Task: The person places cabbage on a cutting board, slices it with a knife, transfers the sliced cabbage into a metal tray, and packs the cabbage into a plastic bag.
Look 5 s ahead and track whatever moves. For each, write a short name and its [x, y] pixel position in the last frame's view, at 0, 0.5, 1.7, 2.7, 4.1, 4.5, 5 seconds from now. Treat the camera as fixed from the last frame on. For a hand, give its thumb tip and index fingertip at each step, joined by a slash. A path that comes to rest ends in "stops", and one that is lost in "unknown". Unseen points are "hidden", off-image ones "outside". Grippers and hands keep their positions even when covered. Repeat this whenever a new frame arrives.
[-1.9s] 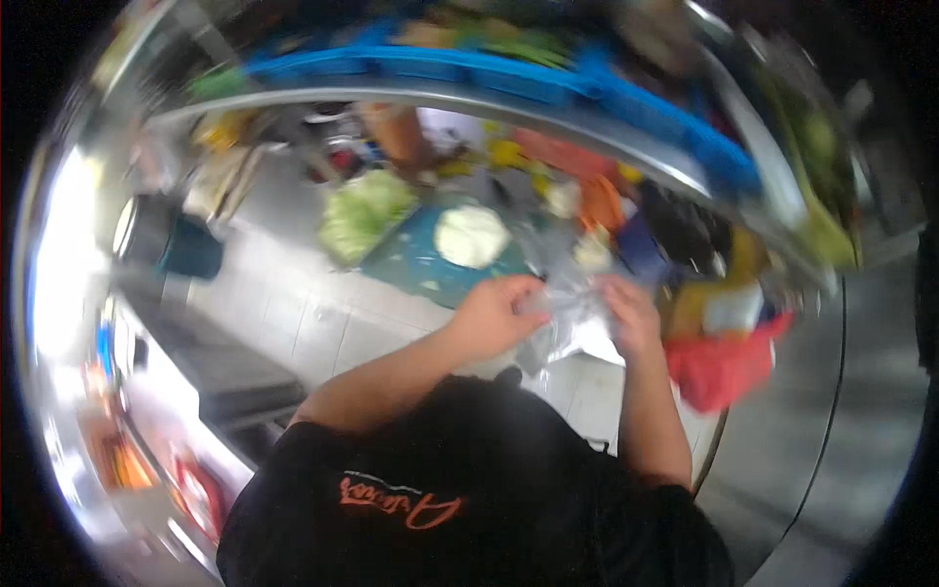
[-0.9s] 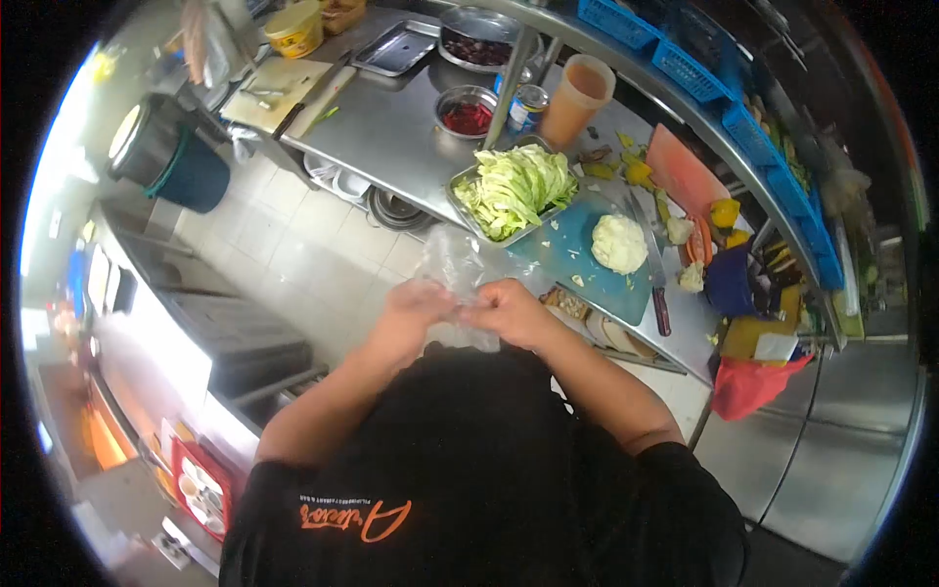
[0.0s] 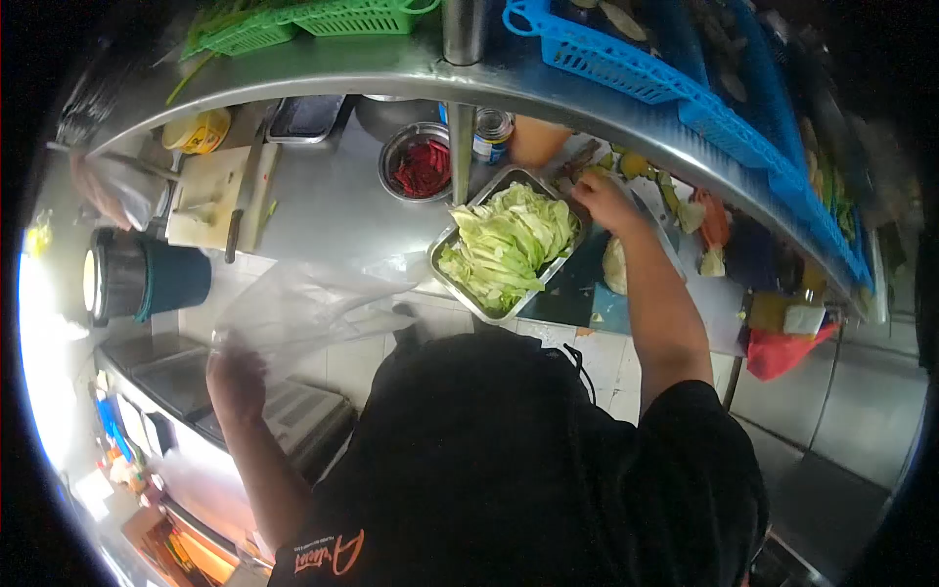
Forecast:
clear plastic bag: [305, 316] [368, 286] [442, 259] [607, 273] [555, 300] [570, 306] [541, 241]
rectangular metal tray: [506, 245] [506, 245] [571, 315] [632, 347] [586, 327] [597, 330] [589, 310]
pile of sliced cabbage: [508, 242] [508, 242] [575, 310] [641, 344] [589, 321] [599, 323] [591, 301]
left hand: [235, 339]/[240, 330] [360, 270]/[360, 268] [392, 225]/[407, 211] [675, 246]/[664, 244] [654, 256]/[644, 252] [664, 261]/[649, 237] [606, 198]/[596, 186]
right hand: [570, 192]/[575, 185] [388, 309]/[405, 270] [620, 356]/[628, 354] [683, 381]/[696, 380] [643, 342]/[647, 296] [656, 351]/[660, 300] [657, 339]/[656, 286]

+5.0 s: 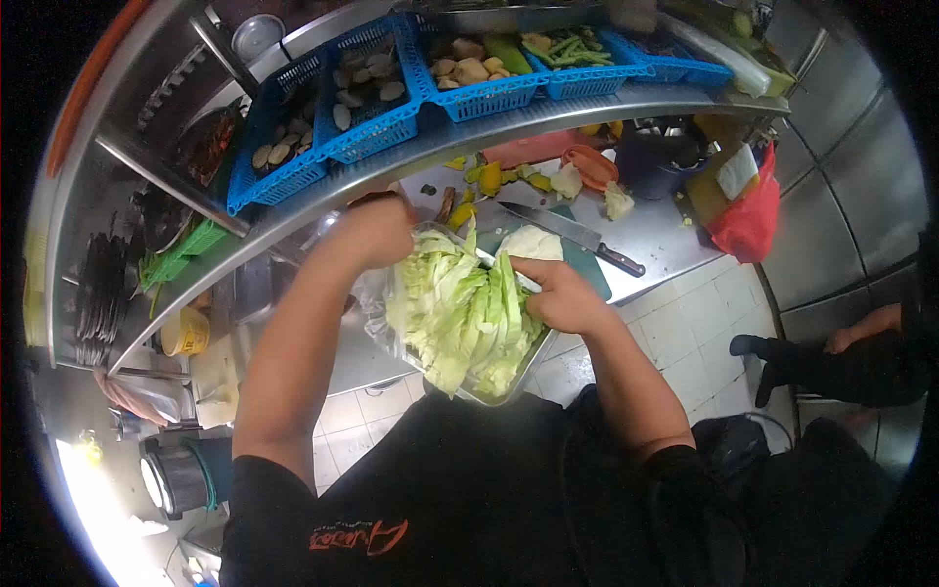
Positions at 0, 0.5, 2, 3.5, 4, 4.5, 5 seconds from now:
clear plastic bag: [384, 293] [378, 265] [565, 242] [404, 261] [406, 285] [414, 280] [420, 258]
rectangular metal tray: [469, 318] [469, 320] [518, 319] [451, 331] [449, 344] [453, 344] [460, 349]
pile of sliced cabbage: [462, 311] [465, 316] [531, 311] [449, 324] [449, 338] [450, 340] [459, 349]
left hand: [403, 234]/[403, 230] [458, 234]/[453, 232] [496, 259]/[512, 268] [387, 307]/[403, 307] [390, 329]/[410, 333] [386, 329]/[410, 325] [447, 296]/[432, 278]

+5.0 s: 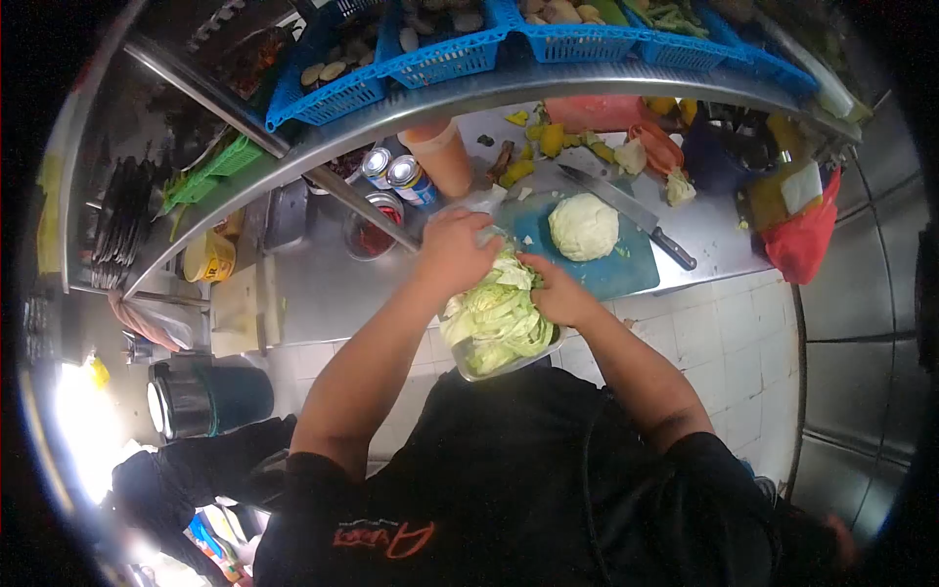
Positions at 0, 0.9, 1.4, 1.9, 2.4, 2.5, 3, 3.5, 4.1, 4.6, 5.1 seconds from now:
clear plastic bag: [469, 205] [478, 234] [453, 224] [474, 224] [485, 214] [485, 214] [484, 225] [469, 223] [462, 220] [452, 221] [475, 221]
rectangular metal tray: [496, 308] [514, 309] [501, 305] [506, 289] [506, 285] [506, 285] [510, 288] [504, 289] [499, 288] stops
pile of sliced cabbage: [494, 308] [514, 311] [502, 310] [492, 270] [504, 280] [505, 279] [508, 286] [502, 286] [499, 287] [490, 289] [490, 287]
left hand: [493, 250]/[479, 229] [552, 275]/[549, 263] [528, 237]/[524, 226] [558, 281]/[563, 273] [452, 258]/[451, 248] [447, 258]/[446, 251] [455, 307]/[452, 302] [466, 265]/[459, 262] [473, 264]/[470, 246] [472, 251]/[469, 244] [458, 245]/[455, 235]
right hand: [531, 294]/[516, 258] [532, 285]/[521, 261] [536, 280]/[518, 259] [535, 283]/[523, 265] [534, 280]/[533, 249] [534, 279]/[536, 249] [532, 285]/[534, 255] [525, 279]/[522, 256] [521, 278]/[520, 253] [521, 275]/[513, 246] [529, 271]/[511, 244]

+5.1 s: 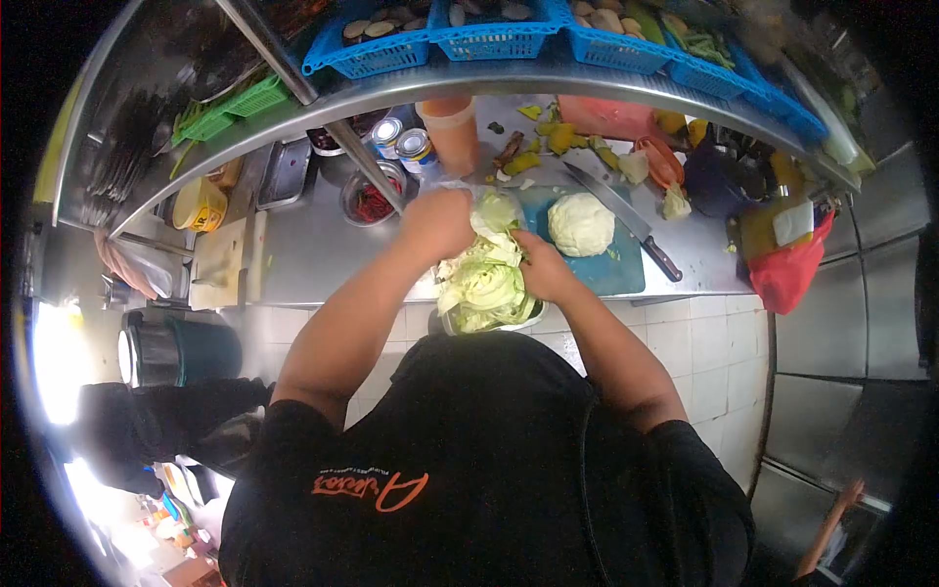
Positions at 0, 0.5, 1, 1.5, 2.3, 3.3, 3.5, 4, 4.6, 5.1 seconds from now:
clear plastic bag: [481, 203] [486, 199] [450, 198] [446, 209] [505, 197] [501, 202] [500, 203] [490, 205] [485, 208] [463, 203]
rectangular metal tray: [489, 273] [491, 270] [492, 278] [489, 279] [505, 259] [508, 264] [507, 267] [502, 272] [492, 271] [488, 269]
pile of sliced cabbage: [484, 270] [484, 266] [485, 289] [486, 289] [505, 258] [509, 262] [505, 266] [505, 272] [495, 265] [492, 264]
left hand: [462, 223]/[460, 214] [459, 185]/[462, 184] [514, 226]/[513, 213] [525, 219]/[526, 211] [464, 239]/[465, 228] [468, 247]/[468, 245] [473, 242]/[473, 241] [498, 244]/[490, 241] [478, 234]/[472, 236] [485, 236]/[477, 238]
right hand: [525, 259]/[511, 231] [525, 262]/[512, 231] [522, 261]/[506, 235] [519, 267]/[503, 244] [550, 266]/[532, 236] [530, 261]/[536, 234] [533, 258]/[541, 229] [533, 257]/[534, 231] [524, 275]/[529, 241] [519, 269]/[529, 241]

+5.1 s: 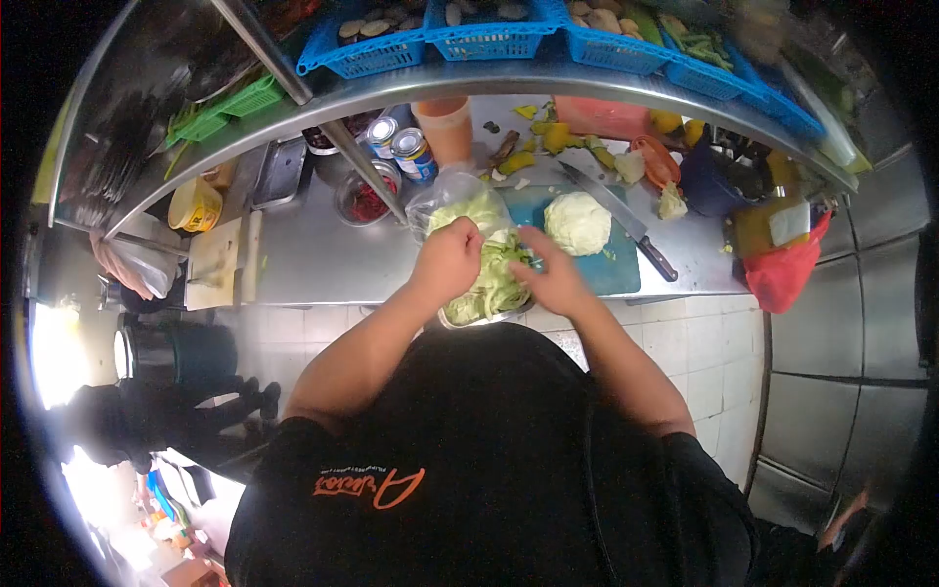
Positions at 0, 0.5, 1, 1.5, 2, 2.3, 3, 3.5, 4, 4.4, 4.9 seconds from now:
clear plastic bag: [458, 203] [462, 204] [460, 213] [454, 187] [473, 179] [476, 181] [467, 221] [455, 241] [451, 296] [438, 300] [424, 310]
rectangular metal tray: [483, 269] [498, 260] [502, 252] [497, 234] [514, 230] [518, 226] [532, 263] [518, 275] [514, 291] [502, 289] [482, 298]
pile of sliced cabbage: [487, 264] [497, 256] [499, 245] [502, 225] [520, 221] [521, 216] [531, 254] [512, 255] [499, 286] [485, 287] [464, 294]
left hand: [480, 236]/[472, 238] [474, 234]/[469, 237] [428, 264]/[425, 254] [446, 255]/[442, 253] [451, 245]/[450, 241] [485, 278]/[490, 266] [487, 267]/[471, 269] [530, 291]/[520, 292] [449, 228]/[463, 215] [454, 218]/[457, 216] [520, 216]/[521, 209]
right hand: [515, 269]/[524, 241] [525, 288]/[524, 289] [549, 261]/[551, 251] [554, 256]/[554, 239] [568, 257]/[574, 242] [575, 249]/[577, 238] [582, 273]/[584, 260] [568, 274]/[569, 257] [562, 264]/[556, 249] [551, 262]/[544, 238] [515, 259]/[517, 237]

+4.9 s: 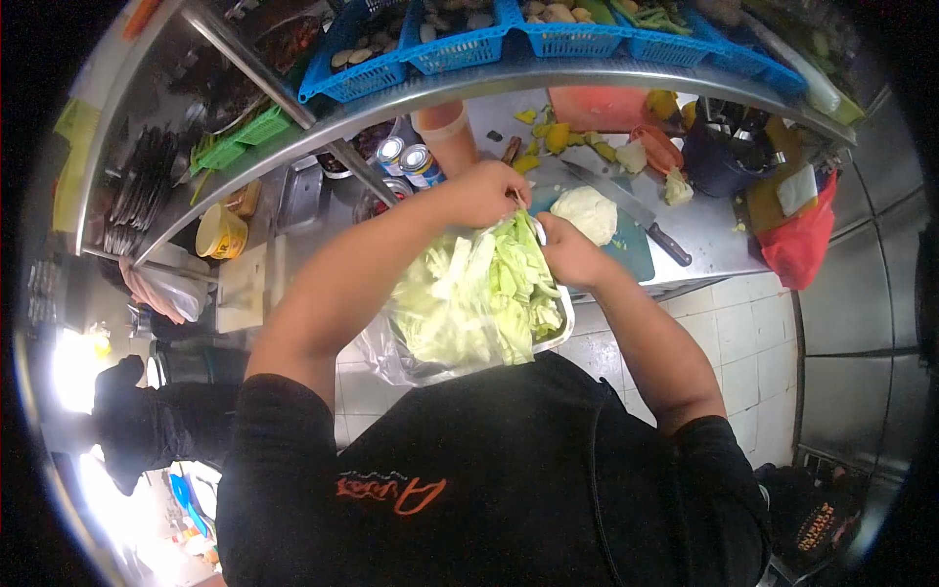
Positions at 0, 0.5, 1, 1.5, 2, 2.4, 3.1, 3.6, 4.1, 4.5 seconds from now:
clear plastic bag: [437, 308] [453, 226] [502, 222] [511, 206] [501, 192] [498, 191] [479, 222] [517, 228] [452, 225] [459, 238]
rectangular metal tray: [491, 293] [526, 269] [535, 244] [546, 205] [556, 186] [549, 173] [530, 193] [661, 170] [722, 244] [659, 194]
pile of sliced cabbage: [474, 291] [523, 263] [533, 223] [537, 206] [528, 202] [510, 206] [471, 225] [529, 243] [472, 247] [474, 251]
left hand: [519, 211]/[521, 205] [505, 256]/[489, 256] [550, 252]/[543, 258] [505, 204]/[511, 211] [521, 214]/[529, 219] [538, 223]/[545, 229] [535, 233]/[542, 245] [494, 232]/[498, 233] [350, 210]/[351, 210] [360, 219]/[363, 225]
right hand: [518, 252]/[521, 233] [569, 253]/[571, 240] [586, 221]/[594, 215] [555, 152]/[561, 148] [545, 140]/[551, 138] [554, 142]/[556, 134] [578, 158]/[580, 150] [790, 142]/[795, 127] [763, 277]/[764, 278] [703, 222]/[710, 224]

